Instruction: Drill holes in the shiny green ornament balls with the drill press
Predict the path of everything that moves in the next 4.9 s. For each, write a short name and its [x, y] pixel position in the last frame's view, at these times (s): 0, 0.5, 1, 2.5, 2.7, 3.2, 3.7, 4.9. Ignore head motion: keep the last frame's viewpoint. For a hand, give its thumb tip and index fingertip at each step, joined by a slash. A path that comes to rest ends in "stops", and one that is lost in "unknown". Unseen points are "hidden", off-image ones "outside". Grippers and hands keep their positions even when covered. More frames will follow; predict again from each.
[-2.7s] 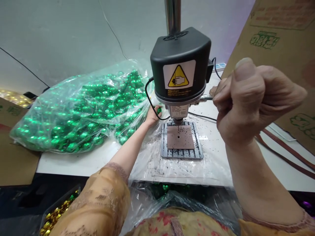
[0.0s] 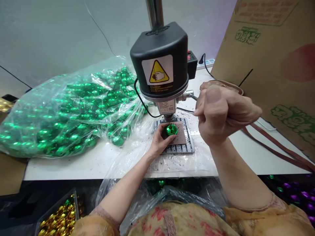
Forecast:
shiny green ornament ball: hidden hidden hidden [143, 108] [144, 119] [164, 127] [169, 128] [172, 130]
drill press feed lever: [196, 99] [196, 103] [196, 103] [190, 92] [191, 93] [195, 95] [196, 94] [196, 100]
left hand: [177, 135]/[170, 124] [177, 135]/[170, 124] [177, 135]/[170, 125] [149, 110]/[149, 107] [143, 114]/[144, 112] [165, 129]/[161, 120] [172, 133]/[167, 122] [176, 135]/[170, 124]
right hand: [208, 89]/[202, 120] [205, 106]/[203, 126] [201, 109]/[202, 129] [209, 57]/[196, 94] [211, 60]/[197, 96] [209, 63]/[198, 99] [210, 66]/[199, 100] [210, 95]/[203, 122]

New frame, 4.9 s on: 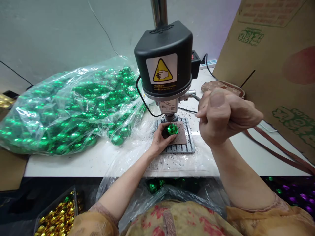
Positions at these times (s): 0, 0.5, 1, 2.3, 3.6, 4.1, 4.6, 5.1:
shiny green ornament ball: hidden hidden hidden [146, 110] [158, 127] [166, 127] [171, 129] [172, 130]
drill press feed lever: [199, 100] [198, 103] [198, 95] [195, 90] [200, 96] [200, 96] [202, 94] [201, 99]
left hand: [176, 135]/[171, 124] [176, 135]/[171, 124] [175, 136]/[168, 126] [148, 110]/[147, 102] [153, 122]/[154, 119] [167, 129]/[164, 120] [174, 134]/[170, 123] [176, 135]/[171, 124]
right hand: [213, 95]/[204, 122] [207, 107]/[205, 127] [217, 60]/[204, 100] [215, 56]/[199, 95] [222, 61]/[201, 100] [222, 62]/[201, 98] [223, 60]/[204, 100] [213, 87]/[209, 118]

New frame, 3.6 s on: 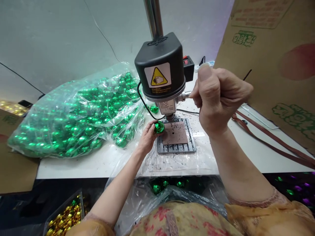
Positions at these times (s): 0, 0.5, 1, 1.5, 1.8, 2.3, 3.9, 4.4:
shiny green ornament ball: [159, 127] [167, 127] [173, 129] [174, 130] [174, 130] [174, 130] hidden hidden
shiny green ornament ball: [154, 109] [154, 109] [154, 109] [154, 109] [154, 109] [154, 109] hidden [151, 130]
drill press feed lever: [191, 96] [191, 95] [192, 94] [193, 98] [193, 101] [194, 103] [188, 92] [190, 95]
left hand: [154, 123]/[156, 120] [168, 129]/[165, 121] [176, 134]/[171, 123] stops
right hand: [204, 66]/[193, 99] [204, 67]/[193, 98] [202, 66]/[195, 99] [200, 87]/[202, 114] [202, 98]/[200, 120] [197, 110]/[200, 126] [198, 62]/[193, 93] [199, 59]/[193, 94]

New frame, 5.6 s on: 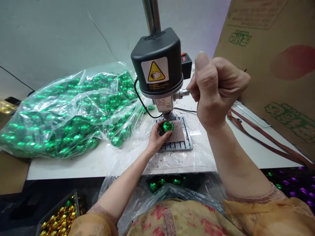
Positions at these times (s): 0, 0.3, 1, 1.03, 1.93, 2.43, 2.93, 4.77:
drill press feed lever: [190, 92] [190, 89] [189, 89] [189, 89] [189, 98] [190, 101] [189, 98] [186, 87]
left hand: [171, 131]/[165, 121] [169, 128]/[164, 119] [175, 132]/[169, 122] [175, 132]/[169, 122] [176, 132]/[169, 122] [176, 132]/[169, 122] [176, 132]/[169, 122] [151, 115]/[150, 111]
right hand: [202, 54]/[191, 91] [195, 43]/[190, 84] [196, 38]/[190, 82] [197, 38]/[190, 82] [200, 93]/[196, 118] [196, 106]/[194, 121] [202, 80]/[194, 110] [200, 46]/[190, 83]

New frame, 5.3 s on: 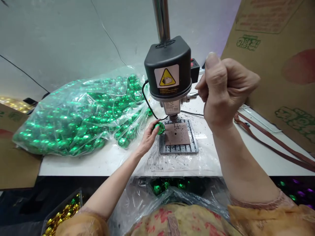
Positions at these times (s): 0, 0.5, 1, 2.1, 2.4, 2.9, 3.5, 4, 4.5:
shiny green ornament ball: [160, 128] [172, 128] [174, 129] [176, 131] [177, 131] [177, 131] [170, 182] hidden hidden
drill press feed lever: [198, 94] [201, 94] [201, 94] [199, 101] [199, 102] [199, 106] [198, 98] [196, 95] [195, 92]
left hand: [159, 126]/[160, 121] [175, 133]/[171, 122] [177, 133]/[172, 122] [181, 135]/[175, 124] [181, 135]/[175, 125] [181, 136]/[175, 125] [176, 190]/[174, 175] [151, 123]/[155, 119] [152, 110]/[151, 105]
right hand: [210, 56]/[199, 91] [212, 55]/[200, 90] [212, 56]/[201, 92] [209, 95]/[205, 118] [207, 103]/[207, 122] [199, 115]/[205, 129] [209, 58]/[199, 90] [212, 57]/[198, 92] [210, 58]/[200, 92]

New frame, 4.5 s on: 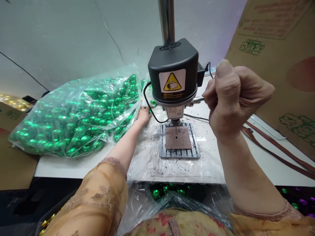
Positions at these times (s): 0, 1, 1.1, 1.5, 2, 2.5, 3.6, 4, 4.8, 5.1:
shiny green ornament ball: hidden [170, 133] [170, 132] [176, 133] [178, 134] [178, 134] [171, 148] hidden hidden hidden
shiny green ornament ball: hidden hidden hidden hidden hidden hidden [163, 120] [163, 120] [155, 116] [156, 136]
drill press feed lever: [203, 98] [208, 103] [209, 102] [211, 103] [209, 105] [206, 109] [206, 104] [204, 103] stops
left hand: [153, 112]/[152, 107] [172, 135]/[168, 127] [173, 135]/[169, 126] [179, 138]/[174, 126] [181, 139]/[176, 128] [181, 139]/[176, 128] [176, 152]/[169, 142] [160, 170]/[162, 162] [158, 113]/[155, 110] [150, 128]/[151, 124]
right hand: [221, 63]/[208, 98] [228, 67]/[208, 101] [229, 67]/[207, 101] [229, 65]/[207, 100] [222, 89]/[210, 117] [218, 107]/[211, 127] [222, 64]/[204, 95] [223, 67]/[207, 100] [217, 70]/[208, 100] [224, 68]/[211, 102]

